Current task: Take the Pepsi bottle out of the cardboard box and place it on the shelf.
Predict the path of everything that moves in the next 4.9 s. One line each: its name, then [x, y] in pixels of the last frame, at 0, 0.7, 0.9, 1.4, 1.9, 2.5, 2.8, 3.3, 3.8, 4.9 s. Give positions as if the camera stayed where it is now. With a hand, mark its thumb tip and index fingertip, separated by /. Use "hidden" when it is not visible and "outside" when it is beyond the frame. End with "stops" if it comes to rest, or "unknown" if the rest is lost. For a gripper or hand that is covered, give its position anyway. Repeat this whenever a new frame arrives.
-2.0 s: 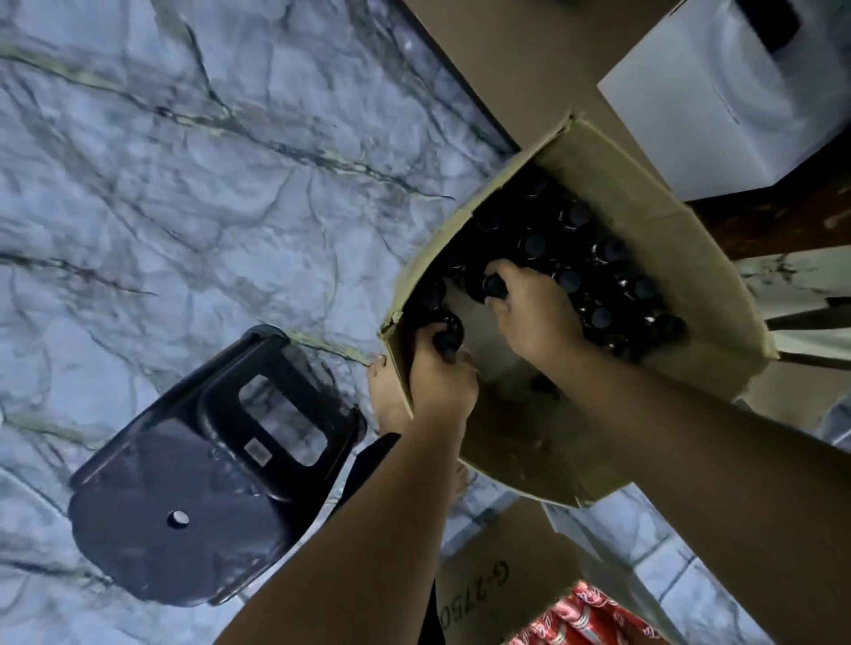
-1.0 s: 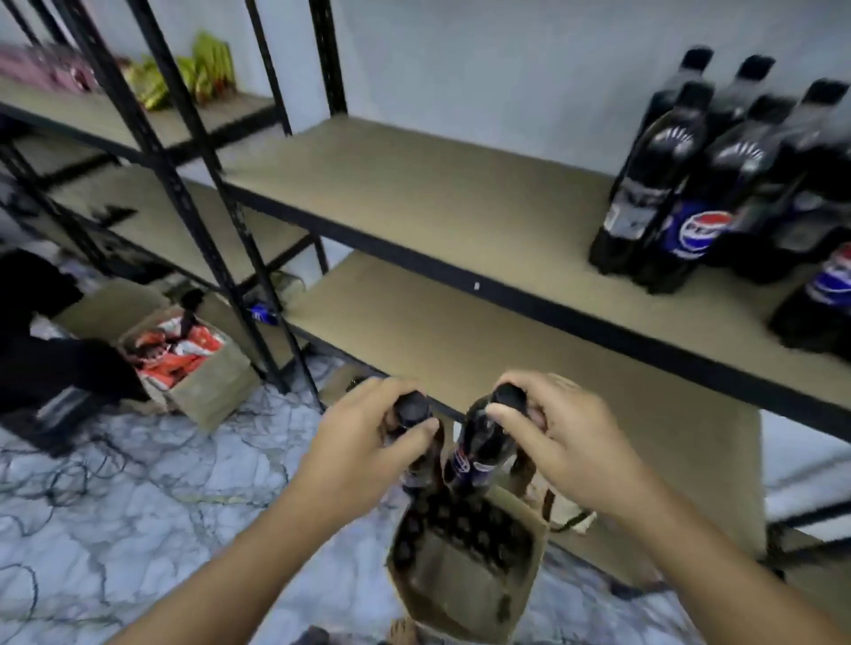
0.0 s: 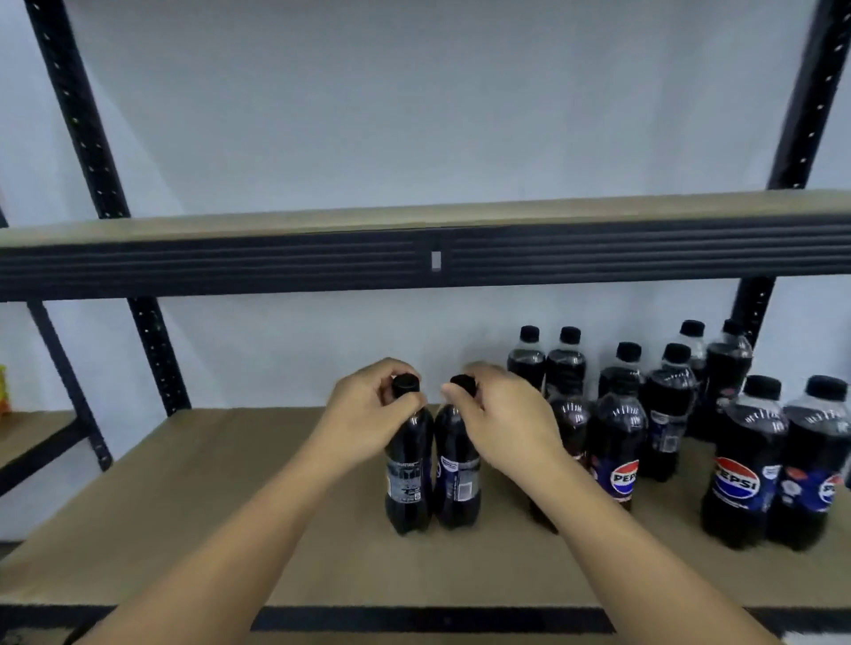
small black-capped Pepsi bottle: [408, 459] [418, 424] [425, 424] [429, 396] [429, 376] stops
small black-capped Pepsi bottle: [457, 456] [465, 422] [471, 424] [469, 399] [472, 380] stops
left hand: [423, 398]/[420, 387] [431, 443]/[430, 418] [434, 472]/[427, 444] [430, 431]/[424, 421] [428, 461]/[418, 422] [465, 612]/[446, 586] outside outside outside outside
right hand: [445, 381]/[462, 378] [464, 446]/[490, 401] [475, 483]/[486, 439] [466, 449]/[479, 418] [461, 472]/[482, 434] [507, 618]/[492, 566] outside outside outside outside

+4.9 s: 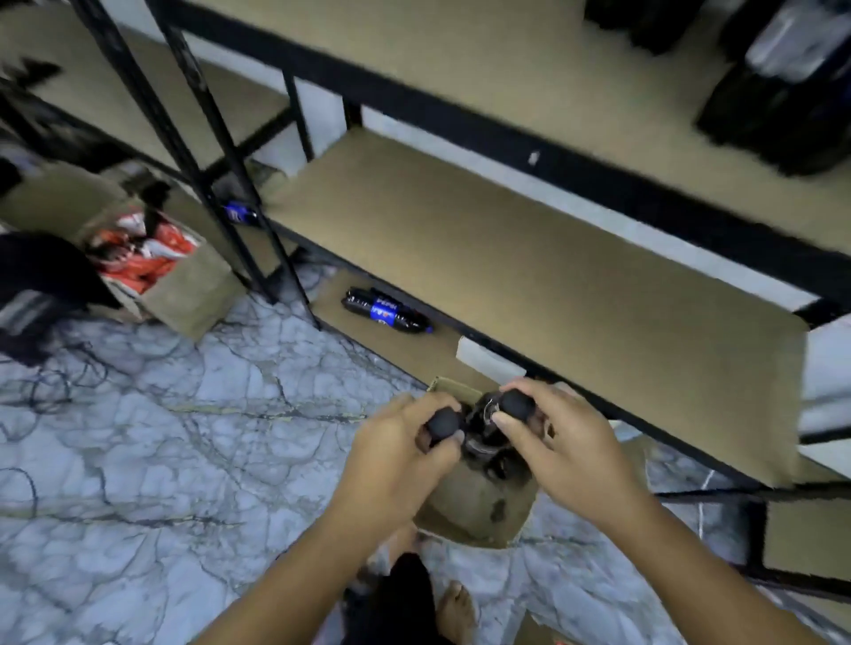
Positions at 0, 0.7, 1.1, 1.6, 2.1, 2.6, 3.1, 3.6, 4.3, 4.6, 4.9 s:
small black-capped Pepsi bottle: [444, 432] hidden outside outside outside outside outside stops
small black-capped Pepsi bottle: [495, 419] outside outside outside outside outside outside stops
left hand: [456, 438]/[461, 412] outside outside outside [576, 38]/outside [584, 44]/outside [565, 119]/[548, 101] [496, 375]/[478, 350] [485, 484]/[478, 457] [489, 465]/[484, 442] [487, 458]/[487, 447]

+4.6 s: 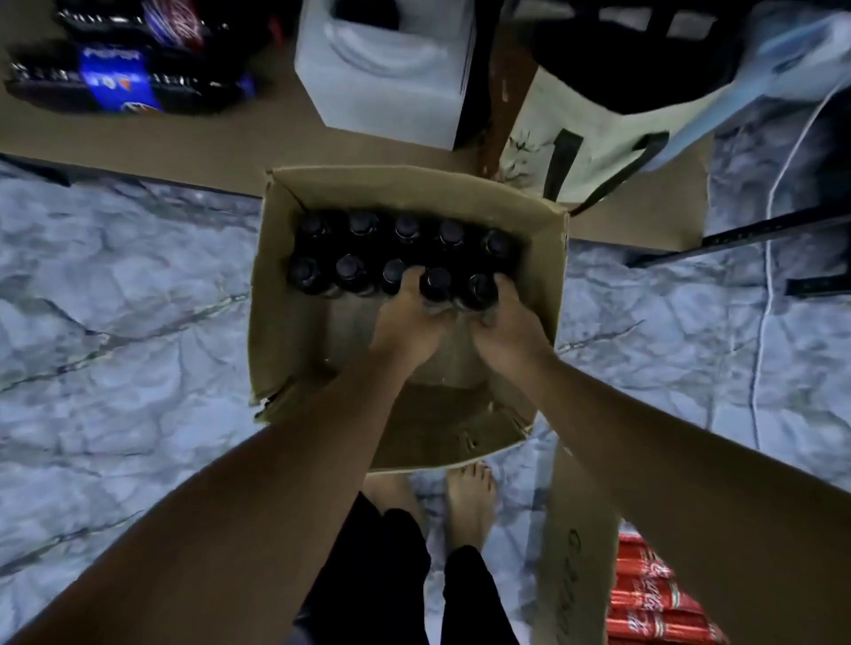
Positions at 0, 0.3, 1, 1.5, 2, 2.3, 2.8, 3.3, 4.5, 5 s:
small black-capped Pepsi bottle: [479, 290] [479, 292] [432, 599] hidden hidden hidden hidden hidden hidden hidden
left hand: [451, 312]/[429, 272] [445, 296]/[438, 277] [329, 592]/[315, 508] unknown
right hand: [473, 316]/[500, 270] [480, 304]/[481, 284] [466, 574]/[494, 466] unknown

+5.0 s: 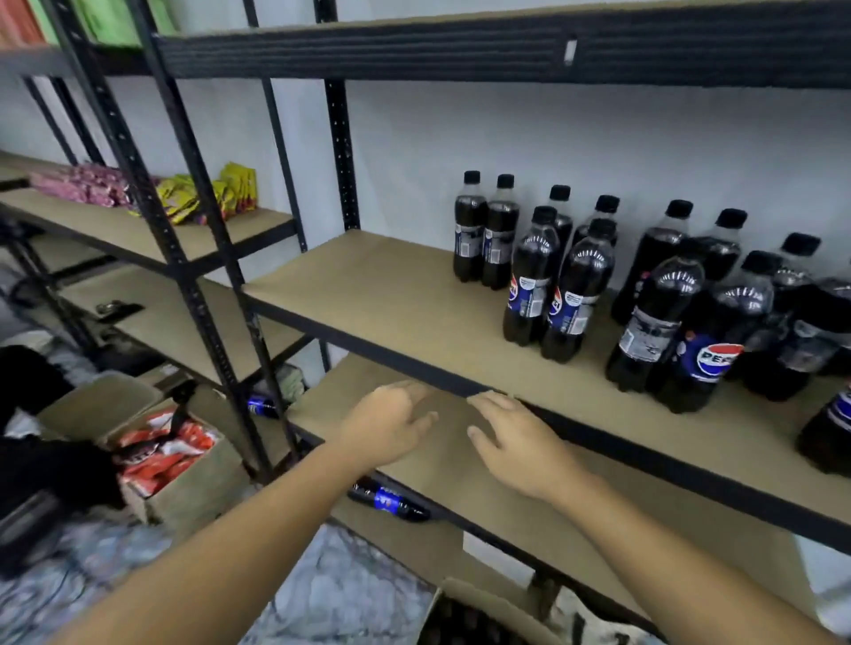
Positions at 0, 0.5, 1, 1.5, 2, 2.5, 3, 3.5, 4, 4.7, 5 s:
small black-capped Pepsi bottle: outside outside outside outside outside outside [468, 608] [383, 305] [410, 244] [431, 255] [431, 261]
small black-capped Pepsi bottle: outside outside outside outside outside outside [559, 623] [432, 318] [446, 260] [465, 273] [464, 275]
left hand: [434, 412]/[429, 384] outside outside outside outside outside [471, 532]/[485, 506] [396, 253]/[402, 241] [422, 203]/[433, 195] [428, 286]/[427, 265] [418, 293]/[428, 271]
right hand: [472, 425]/[470, 395] outside/[527, 636] outside outside outside outside [558, 555]/[565, 540] [432, 252]/[439, 244] [445, 200]/[460, 199] [441, 303]/[468, 274] [439, 303]/[468, 277]

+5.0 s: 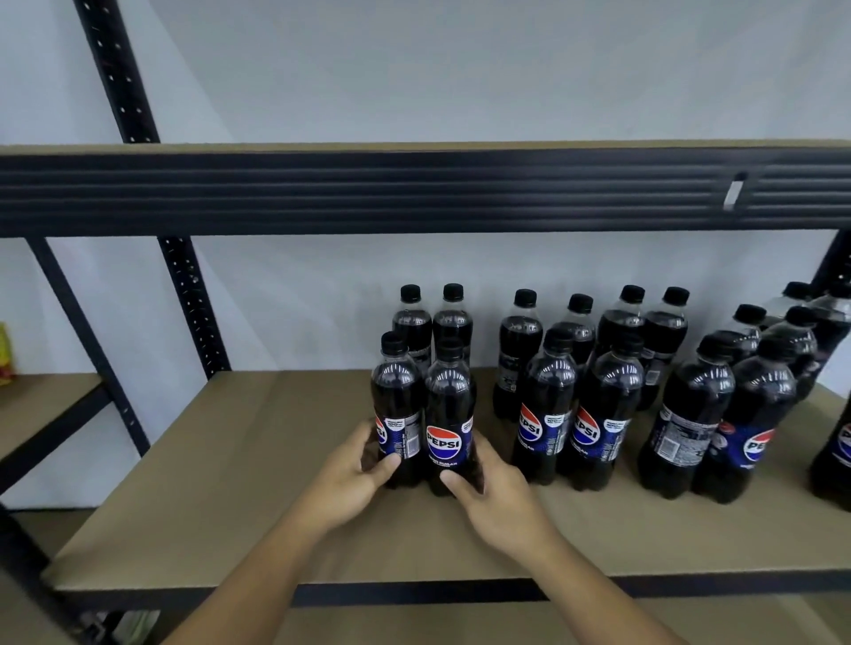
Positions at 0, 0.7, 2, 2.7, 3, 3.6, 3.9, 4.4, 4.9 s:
small black-capped Pepsi bottle: outside outside outside outside outside outside outside outside [214, 453]
small black-capped Pepsi bottle: outside outside outside outside outside outside outside [572, 638] [278, 449]
left hand: [393, 460]/[394, 424] [472, 577]/[439, 527] outside outside outside outside outside [430, 518]/[445, 495] [211, 375]/[225, 366]
right hand: [443, 472]/[459, 420] [543, 585]/[524, 526] outside outside outside outside outside [549, 506]/[542, 504] [257, 360]/[280, 368]

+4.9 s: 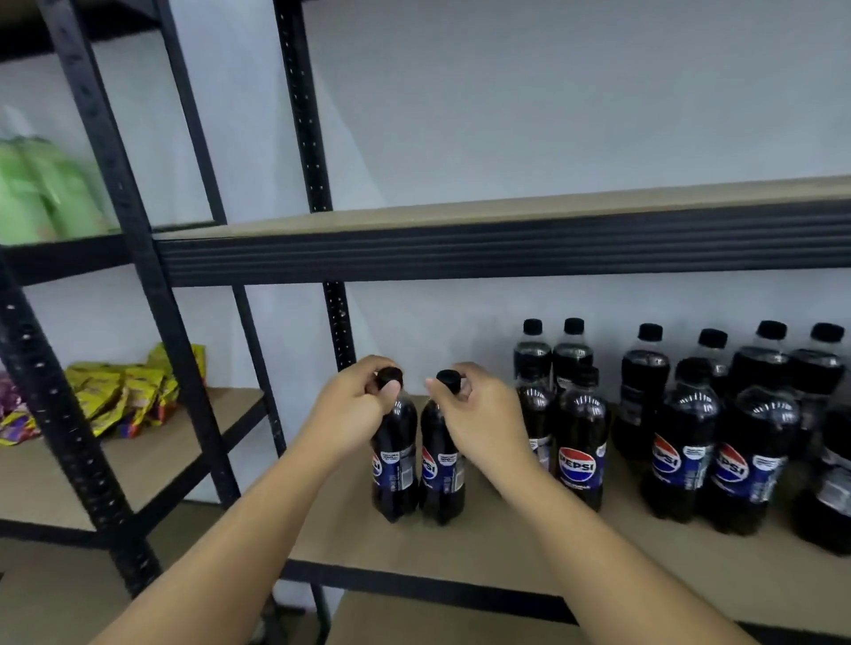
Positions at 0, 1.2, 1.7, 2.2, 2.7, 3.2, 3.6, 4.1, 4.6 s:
small black-capped Pepsi bottle: [394, 448] [424, 400] [429, 396] stops
small black-capped Pepsi bottle: [443, 450] [462, 401] [468, 396] stops
left hand: [393, 385]/[404, 379] [432, 444]/[425, 426] [433, 481]/[423, 446] [553, 627]/[522, 586] outside outside outside outside outside
right hand: [429, 375]/[441, 383] [451, 445]/[476, 417] [454, 497]/[465, 449] [613, 631]/[585, 572] outside outside outside outside outside

